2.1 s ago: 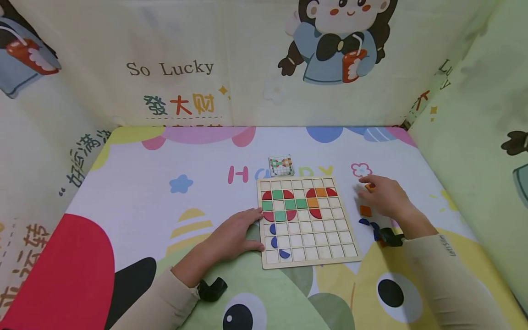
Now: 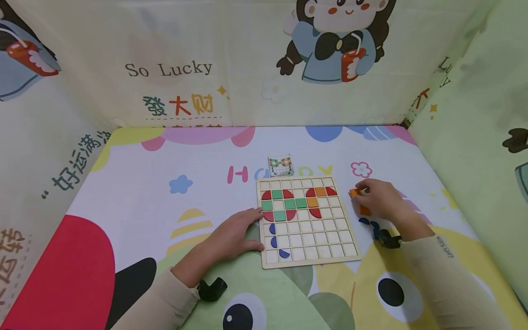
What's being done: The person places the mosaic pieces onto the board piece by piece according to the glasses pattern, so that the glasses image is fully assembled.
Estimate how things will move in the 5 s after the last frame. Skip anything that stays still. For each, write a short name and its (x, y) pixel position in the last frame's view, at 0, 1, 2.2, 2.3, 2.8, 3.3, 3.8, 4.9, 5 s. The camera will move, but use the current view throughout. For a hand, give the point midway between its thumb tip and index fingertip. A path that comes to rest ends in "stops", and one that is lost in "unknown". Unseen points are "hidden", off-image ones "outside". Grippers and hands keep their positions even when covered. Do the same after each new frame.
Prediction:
orange square tile: (354, 192) (334, 199) stops
orange square tile: (365, 211) (365, 211) (365, 211) (365, 211) (365, 211) (364, 208) (364, 208) (337, 211) (335, 211)
right hand: (356, 195) (338, 200) (352, 195) (356, 197) (368, 206) (366, 212) (366, 212) (339, 215) (336, 216)

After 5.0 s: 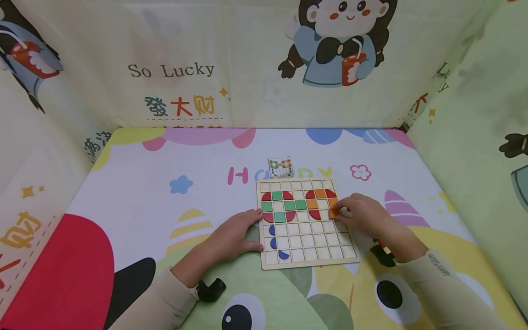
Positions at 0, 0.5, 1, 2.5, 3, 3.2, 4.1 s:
red quarter-circle tile: (382, 244) (382, 244) (382, 244) (382, 244) (382, 244) (382, 239) (380, 226)
right hand: (335, 217) (328, 219) (326, 218) (363, 217) (378, 232) (381, 239) (381, 231)

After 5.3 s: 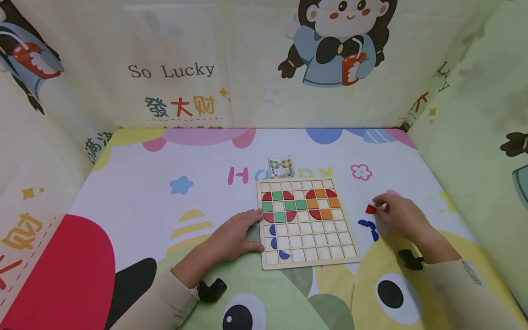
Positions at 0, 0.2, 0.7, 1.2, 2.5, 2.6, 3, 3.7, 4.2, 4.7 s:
red quarter-circle tile: (371, 209) (370, 208) (366, 205) (360, 204) (340, 212) stops
right hand: (378, 209) (374, 209) (367, 208) (361, 207) (342, 213) (342, 213) (341, 214) (341, 212) (357, 208) (364, 220)

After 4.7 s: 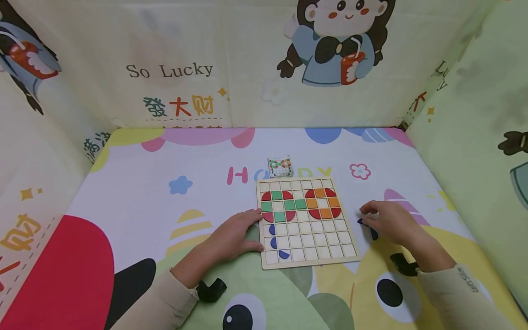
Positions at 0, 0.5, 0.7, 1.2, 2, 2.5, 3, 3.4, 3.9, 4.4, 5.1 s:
blue semicircle tile: (361, 221) (355, 217) (353, 217) (352, 216) (347, 219) (340, 223) stops
right hand: (363, 220) (359, 220) (358, 219) (352, 219) (347, 222) (341, 228) (340, 227) (340, 228) (341, 227) (354, 218) (376, 224)

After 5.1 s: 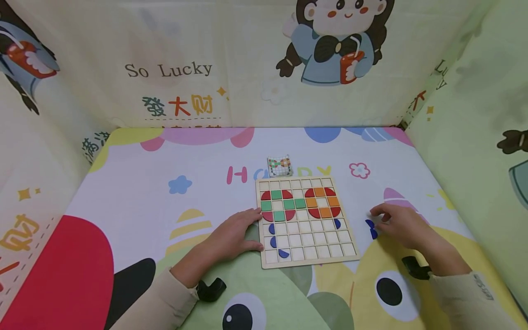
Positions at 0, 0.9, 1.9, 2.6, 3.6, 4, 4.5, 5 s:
blue semicircle tile: (370, 223) (365, 220) (346, 232) (341, 235) stops
blue semicircle tile: (374, 234) (374, 234) (374, 234) (374, 234) (374, 234) (373, 233) (368, 229) (364, 228)
right hand: (375, 223) (365, 224) (346, 237) (343, 239) (364, 234) (372, 236) (367, 233) (362, 232)

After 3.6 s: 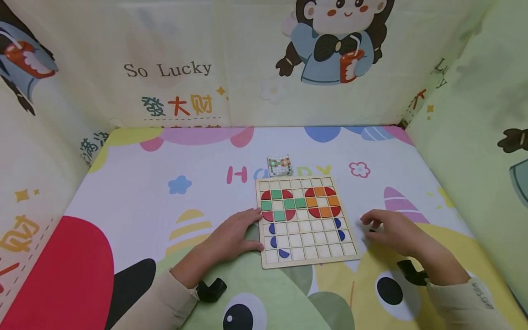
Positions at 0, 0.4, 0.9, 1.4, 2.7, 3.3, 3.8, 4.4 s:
blue semicircle tile: (372, 232) (373, 233) (368, 228) (364, 228) (337, 244) (338, 248) (337, 250) hidden
right hand: (365, 234) (372, 236) (368, 233) (363, 232) (334, 248) (336, 251) (338, 251) unknown

